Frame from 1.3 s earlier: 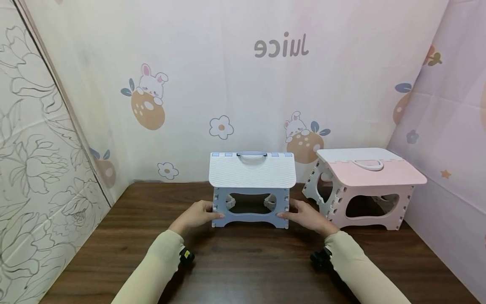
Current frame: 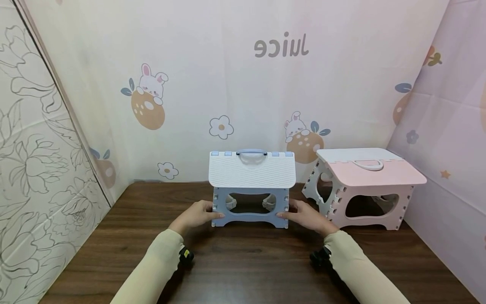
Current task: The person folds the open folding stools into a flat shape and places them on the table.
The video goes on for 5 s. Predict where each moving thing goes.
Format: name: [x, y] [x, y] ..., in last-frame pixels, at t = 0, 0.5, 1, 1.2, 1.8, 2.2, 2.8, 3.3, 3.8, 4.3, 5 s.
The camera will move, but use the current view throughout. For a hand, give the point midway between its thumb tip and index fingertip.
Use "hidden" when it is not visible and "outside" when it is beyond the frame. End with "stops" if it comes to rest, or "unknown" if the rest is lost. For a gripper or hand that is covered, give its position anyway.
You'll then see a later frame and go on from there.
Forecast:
left hand: [230, 217] [230, 217] [231, 217] [230, 217] [230, 217] [231, 217] [230, 217] [231, 215] [231, 215] [226, 203] [220, 191]
right hand: [286, 209] [286, 210] [286, 209] [285, 209] [285, 208] [286, 209] [286, 209] [286, 209] [286, 206] [291, 203] [295, 193]

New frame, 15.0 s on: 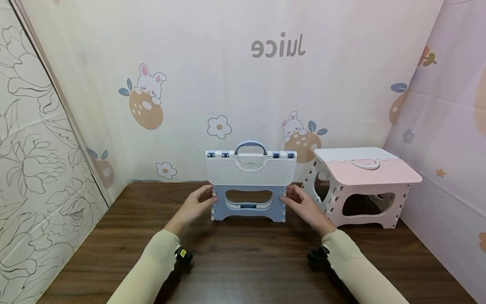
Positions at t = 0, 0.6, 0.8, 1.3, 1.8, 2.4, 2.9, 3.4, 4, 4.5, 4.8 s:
blue and white folding stool: [250, 187] [250, 186] [250, 186] [250, 186] [251, 184] [251, 184] [250, 186] [250, 189] [250, 191] [249, 195] [249, 196]
right hand: [290, 195] [290, 195] [290, 196] [289, 195] [290, 193] [290, 193] [290, 196] [290, 200] [289, 202] stops

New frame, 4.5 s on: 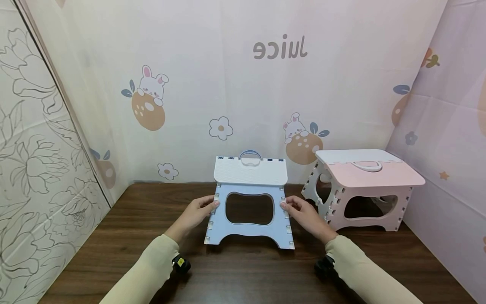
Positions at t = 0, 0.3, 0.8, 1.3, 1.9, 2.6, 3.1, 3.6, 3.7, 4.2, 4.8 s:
blue and white folding stool: [250, 196] [250, 197] [250, 201] [250, 204] [250, 207] [248, 208] [245, 207] [237, 207] [235, 207] [224, 208] [208, 208]
left hand: [226, 201] [226, 202] [226, 204] [226, 206] [226, 209] [224, 210] [220, 210] [212, 209] [210, 209] [198, 209] [182, 210]
right hand: [289, 205] [289, 207] [290, 209] [289, 210] [290, 211] [288, 212] [285, 212] [277, 213] [275, 213] [263, 214] [247, 216]

